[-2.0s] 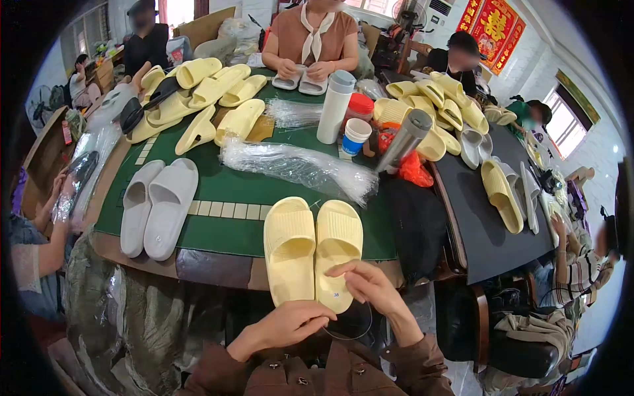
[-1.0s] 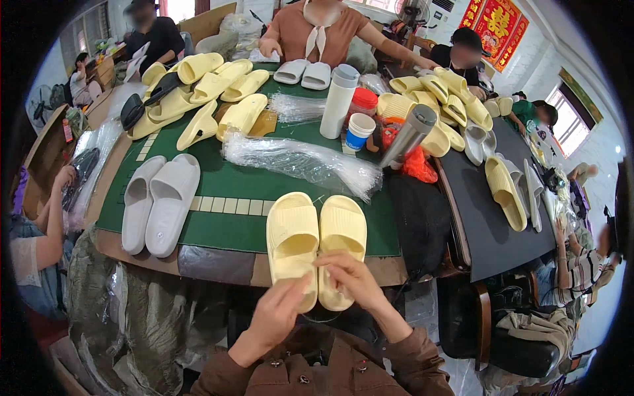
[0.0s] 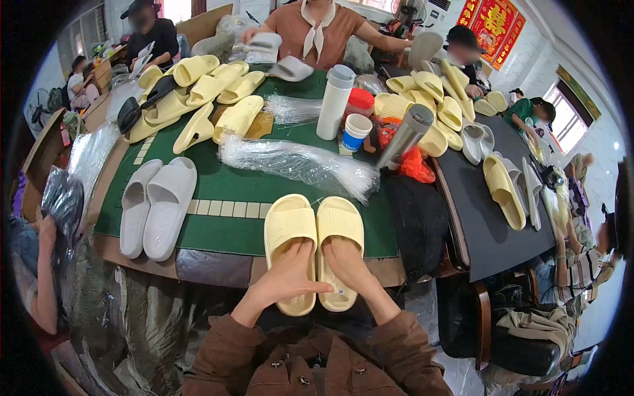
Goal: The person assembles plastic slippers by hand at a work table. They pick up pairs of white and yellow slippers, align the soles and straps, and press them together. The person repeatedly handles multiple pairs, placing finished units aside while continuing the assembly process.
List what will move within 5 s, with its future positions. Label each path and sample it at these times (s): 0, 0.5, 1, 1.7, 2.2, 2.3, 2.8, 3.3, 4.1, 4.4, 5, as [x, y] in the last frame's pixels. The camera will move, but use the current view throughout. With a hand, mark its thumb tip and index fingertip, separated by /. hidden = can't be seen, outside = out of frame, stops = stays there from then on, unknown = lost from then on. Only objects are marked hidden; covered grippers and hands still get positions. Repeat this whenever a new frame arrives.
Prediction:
left hand: [333, 290]/[313, 241] [329, 261]/[311, 242] [327, 253]/[311, 253] [330, 248]/[312, 248] [329, 249]/[313, 249] [329, 249]/[313, 252] [327, 254]/[311, 246] [310, 195]/[308, 190] [309, 198]/[309, 195] stops
right hand: [326, 245]/[328, 243] [326, 243]/[329, 246] [343, 220]/[341, 218] [312, 192]/[308, 187] [308, 191]/[301, 181] [307, 190]/[301, 185] [319, 188]/[316, 187] [316, 197]/[313, 192] stops

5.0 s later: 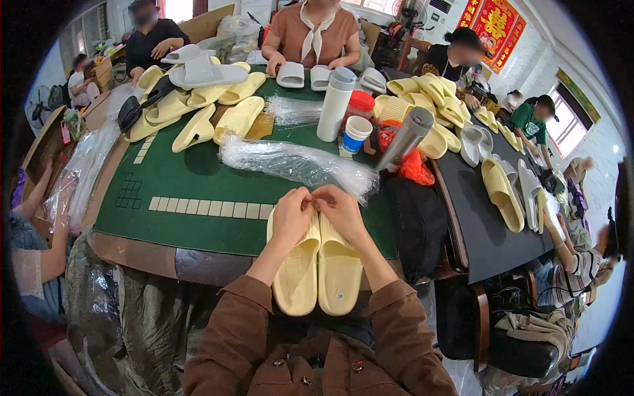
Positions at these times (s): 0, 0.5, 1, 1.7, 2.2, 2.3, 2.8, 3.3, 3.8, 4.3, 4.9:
pair of yellow slippers: [503, 194] [503, 194] [503, 194] [503, 194] [503, 194] [503, 194] [503, 194] [504, 195] [476, 225] [483, 219] [475, 227]
left hand: [309, 202]/[308, 199] [312, 202]/[310, 198] [309, 199]/[306, 198] [314, 202]/[311, 199] [309, 200]/[310, 199] [307, 201]/[309, 199] [305, 200]/[306, 193] [307, 201]/[309, 197] [305, 200]/[308, 198] [306, 201]/[309, 199] [285, 194]/[293, 189]
right hand: [318, 199]/[316, 193] [320, 197]/[318, 193] [318, 199]/[317, 191] [321, 195]/[318, 193] [337, 185]/[331, 188] [347, 188]/[341, 192] [486, 212]/[481, 210] [487, 195]/[489, 190] [492, 224]/[486, 221] [494, 213]/[498, 209] [490, 221]/[484, 218]

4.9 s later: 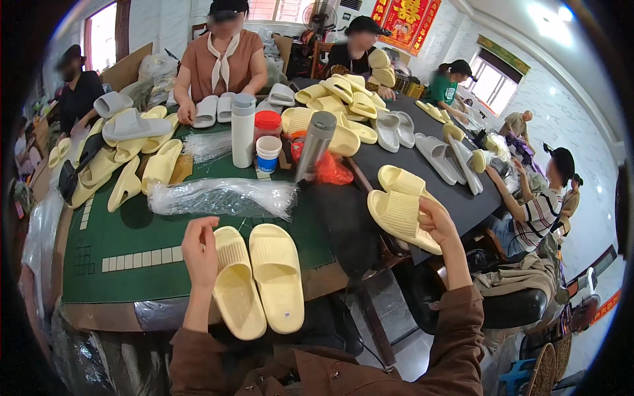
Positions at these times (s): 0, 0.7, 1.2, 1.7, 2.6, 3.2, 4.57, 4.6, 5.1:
pair of yellow slippers: [254, 280] [249, 279] [137, 274] [87, 275] [37, 258] stops
pair of yellow slippers: [407, 209] [408, 207] [408, 208] [408, 208] [250, 257] [248, 259] [226, 274] stops
left hand: [209, 230]/[215, 224] [279, 303]/[262, 275] [151, 285]/[140, 265] [104, 278]/[92, 262] [184, 283]/[178, 268] [256, 244]/[255, 220] [222, 290]/[236, 284] [221, 290]/[236, 286] [263, 316]/[264, 309]
right hand: [420, 199]/[414, 198] [416, 199]/[416, 194] [418, 200]/[418, 192] [416, 201]/[416, 190] [261, 246]/[260, 242] [306, 243]/[295, 231] [308, 251]/[298, 249] [308, 252]/[298, 249] [311, 255]/[299, 252]

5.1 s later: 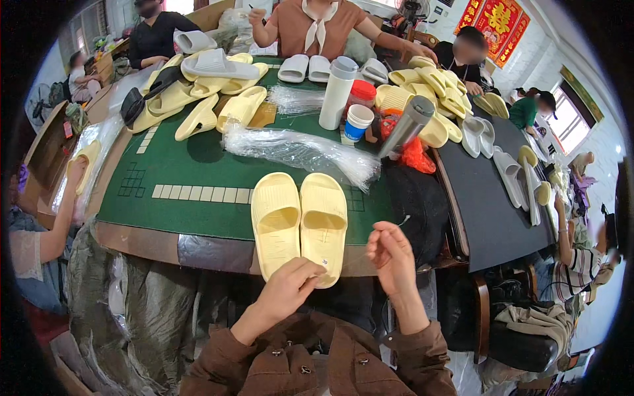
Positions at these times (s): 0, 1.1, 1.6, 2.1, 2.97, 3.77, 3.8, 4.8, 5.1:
thin clear plastic tie: [400, 223] hidden hidden hidden hidden hidden hidden hidden [311, 179]
left hand: [317, 280]/[321, 273] [307, 245]/[287, 214] [316, 236]/[294, 201] [310, 220]/[296, 201] [316, 224]/[304, 215] [317, 226]/[304, 214] [317, 227]/[304, 214] [317, 225]/[305, 214] [315, 237]/[301, 226]
right hand: [386, 232]/[376, 225] [319, 233]/[320, 218] [311, 218]/[317, 216] [311, 215]/[314, 217] [330, 180]/[336, 182] [308, 170]/[311, 172] [305, 170]/[309, 171] [300, 175]/[300, 177] [317, 171]/[317, 172]

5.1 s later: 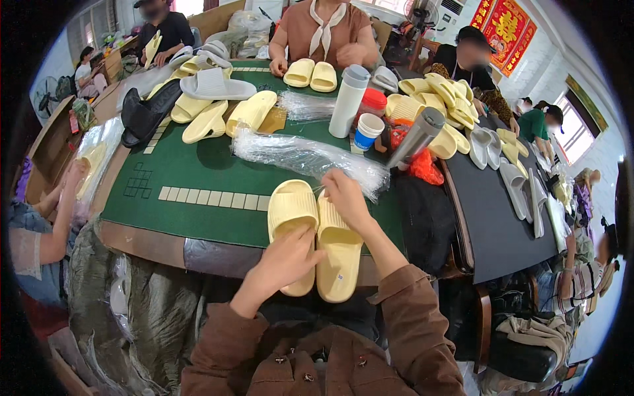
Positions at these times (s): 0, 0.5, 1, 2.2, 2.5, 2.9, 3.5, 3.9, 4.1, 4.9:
pair of yellow slippers: [315, 239] [315, 240] [315, 240] [315, 240] [315, 240] [315, 240] [315, 240] [315, 240] [315, 240] [245, 221]
left hand: [322, 247]/[308, 235] [319, 187]/[319, 183] [314, 184]/[313, 183] [316, 188]/[316, 187] [316, 188]/[315, 188] [316, 188]/[315, 187] [309, 188]/[311, 184] [307, 187]/[312, 183] [306, 184]/[312, 180] [236, 210]/[250, 191]
right hand: [325, 180]/[324, 181] [324, 182]/[324, 182] [330, 181]/[327, 180] [325, 185]/[323, 183] [325, 186]/[323, 183] [323, 185]/[318, 177] [368, 178]/[361, 180] [472, 192]/[466, 191] [499, 216]/[495, 210] [490, 222]/[485, 220]

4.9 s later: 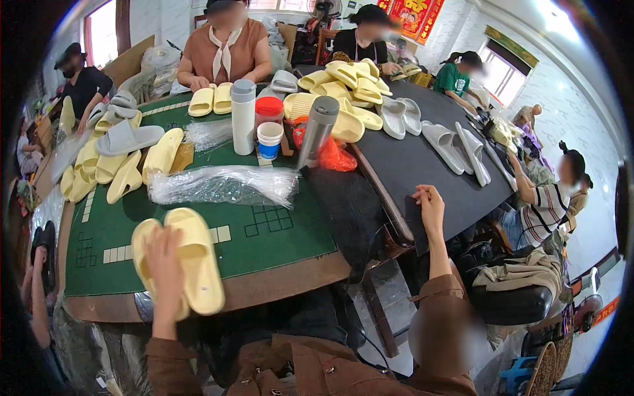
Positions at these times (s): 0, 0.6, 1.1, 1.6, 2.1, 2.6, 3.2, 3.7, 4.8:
pair of yellow slippers: [178, 262] [108, 266] stops
pair of yellow slippers: [324, 117] [324, 117] [324, 117] [325, 114] [373, 77] [400, 175] [402, 187] [300, 226] [268, 248]
left hand: [168, 254]/[174, 232] [107, 257]/[103, 234] [204, 254]/[204, 239] [208, 258]/[207, 244] [207, 260]/[206, 244] [205, 259]/[205, 243] [204, 254]/[204, 238] [204, 253]/[202, 236] [275, 248]/[270, 239]
right hand: [423, 188]/[417, 188] [422, 181]/[416, 180] [366, 129]/[372, 126] [338, 116]/[341, 110] [386, 84]/[392, 89] [408, 181]/[420, 181] [403, 187]/[415, 188] [310, 226]/[319, 206] [420, 187]/[429, 176]

